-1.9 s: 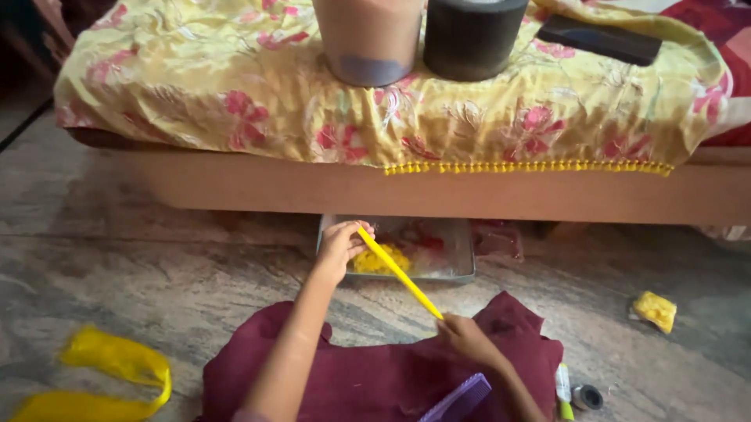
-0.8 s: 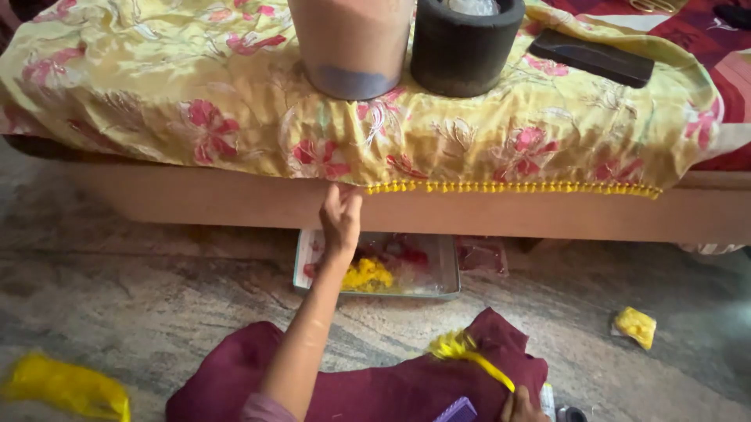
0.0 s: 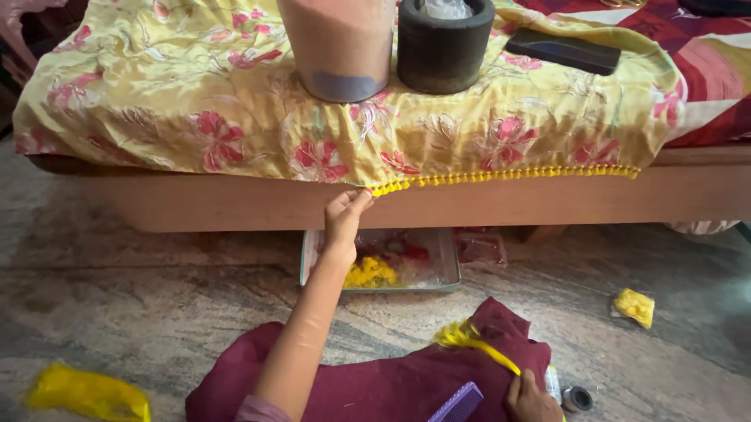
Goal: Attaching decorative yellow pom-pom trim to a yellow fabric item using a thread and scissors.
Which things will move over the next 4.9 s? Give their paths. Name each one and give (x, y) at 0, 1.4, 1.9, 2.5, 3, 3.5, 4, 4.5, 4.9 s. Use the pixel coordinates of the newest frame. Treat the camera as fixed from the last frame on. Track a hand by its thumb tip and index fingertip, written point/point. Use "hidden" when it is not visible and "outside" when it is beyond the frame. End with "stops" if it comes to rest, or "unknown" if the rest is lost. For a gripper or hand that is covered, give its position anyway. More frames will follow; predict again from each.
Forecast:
black-handled scissors: hidden hidden (457, 219) (448, 213) (451, 212) (492, 241) (480, 221) (466, 215) (467, 210)
left hand: (366, 193)/(369, 194) (366, 178)/(368, 172) (340, 170)/(338, 167) (349, 174)/(347, 172) (352, 177)/(351, 177) (363, 170)/(363, 167) (370, 179)/(371, 176) (369, 189)/(368, 179) (370, 190)/(370, 175)
right hand: (518, 376)/(525, 381) (510, 397)/(500, 377) (485, 248)/(488, 245) (477, 242)/(476, 240) (477, 245)/(489, 239) (517, 275)/(523, 265) (510, 254)/(509, 241) (505, 243)/(496, 213) (502, 236)/(495, 208)

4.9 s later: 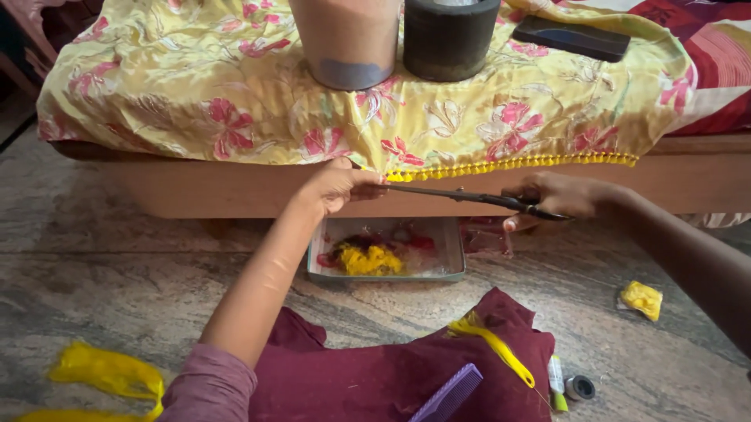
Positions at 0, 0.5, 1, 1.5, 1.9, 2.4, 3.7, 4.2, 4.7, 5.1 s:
black-handled scissors: (475, 198) (525, 290) hidden hidden hidden hidden hidden hidden hidden hidden
yellow floral fabric with pom-pom trim: (366, 101) (367, 101) (363, 102) (355, 105) stops
left hand: (380, 177)/(380, 163) (382, 169)/(385, 171) (384, 182)/(385, 182) (373, 184)/(375, 179) (384, 186)/(381, 184) (333, 177)/(343, 168) (350, 190)/(338, 174) (363, 175)/(356, 152) (357, 167)/(355, 161) (354, 167)/(349, 167)
right hand: (509, 223)/(504, 197) (516, 308)/(520, 304) unknown

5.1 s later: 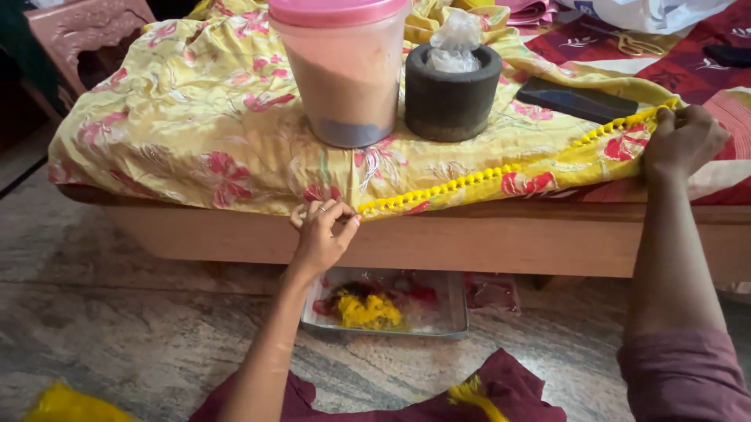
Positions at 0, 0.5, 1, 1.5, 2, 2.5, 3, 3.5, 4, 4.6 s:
yellow floral fabric with pom-pom trim: (364, 155) (362, 154) (359, 151) (363, 149) (359, 150) (356, 149) (356, 147) (350, 143) stops
left hand: (358, 220)/(353, 219) (359, 224)/(353, 226) (359, 216)/(352, 221) (366, 207)/(361, 210) (399, 228)/(377, 192) (406, 209)/(386, 197) (408, 196)/(406, 191) (399, 195)/(402, 189) (398, 194)/(402, 189) (403, 199)/(405, 192)
right hand: (665, 115)/(670, 120) (678, 135)/(677, 139) (711, 176)/(699, 174) (698, 191)/(697, 200) (699, 185)/(697, 190) (696, 182)/(695, 188) (696, 184)/(694, 190) (556, 322)/(558, 317) unknown

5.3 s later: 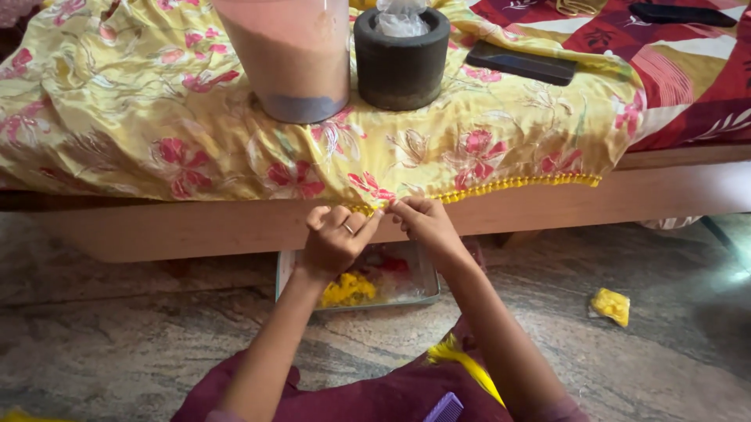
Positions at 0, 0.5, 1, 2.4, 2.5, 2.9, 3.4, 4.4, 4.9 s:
black-handled scissors: hidden hidden hidden hidden hidden (464, 239) (451, 228) (453, 227) (460, 224)
left hand: (366, 223)/(378, 212) (368, 227)/(371, 219) (385, 213)/(394, 208) (385, 190)/(387, 184) (382, 190)/(386, 184) (382, 186)/(387, 182) (377, 184)/(385, 182) stops

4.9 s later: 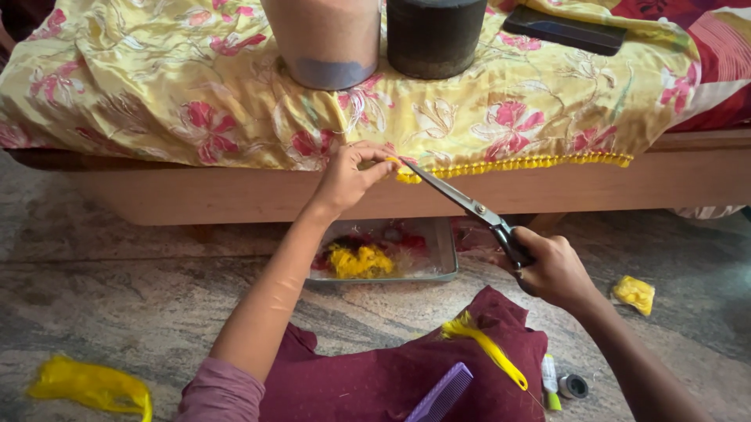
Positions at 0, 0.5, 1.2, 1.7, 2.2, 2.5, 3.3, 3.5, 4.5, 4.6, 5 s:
black-handled scissors: (479, 210) (478, 211) hidden hidden hidden hidden hidden hidden outside stops
left hand: (391, 166)/(396, 163) (396, 171)/(399, 168) (371, 175)/(374, 174) (379, 182)/(381, 180) (379, 179)/(380, 177) (358, 174)/(369, 165) (363, 168)/(373, 160) (363, 168)/(374, 158) (270, 286)/(283, 273) (273, 289)/(286, 277) (284, 289)/(295, 277)

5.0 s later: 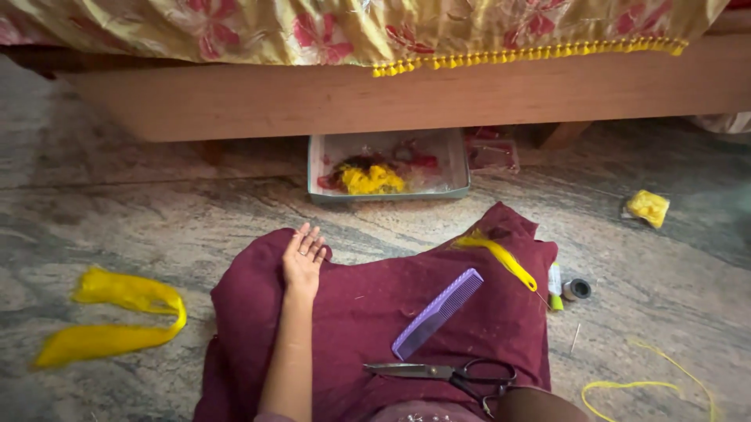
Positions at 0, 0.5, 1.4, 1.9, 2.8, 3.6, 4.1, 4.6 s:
yellow thread bundle: (502, 256) (502, 256) (520, 292) (477, 262) (390, 180) (385, 177) (391, 179) (391, 176)
left hand: (295, 236)/(306, 225) (296, 244)/(308, 234) (386, 109)/(386, 100) (384, 116)/(380, 109) (374, 109)/(374, 107) stops
right hand: (491, 379)/(484, 363) (229, 348)/(242, 293) (540, 329)/(550, 325) (479, 221)/(477, 215) (390, 135)/(388, 131) (386, 135)/(383, 128) stops

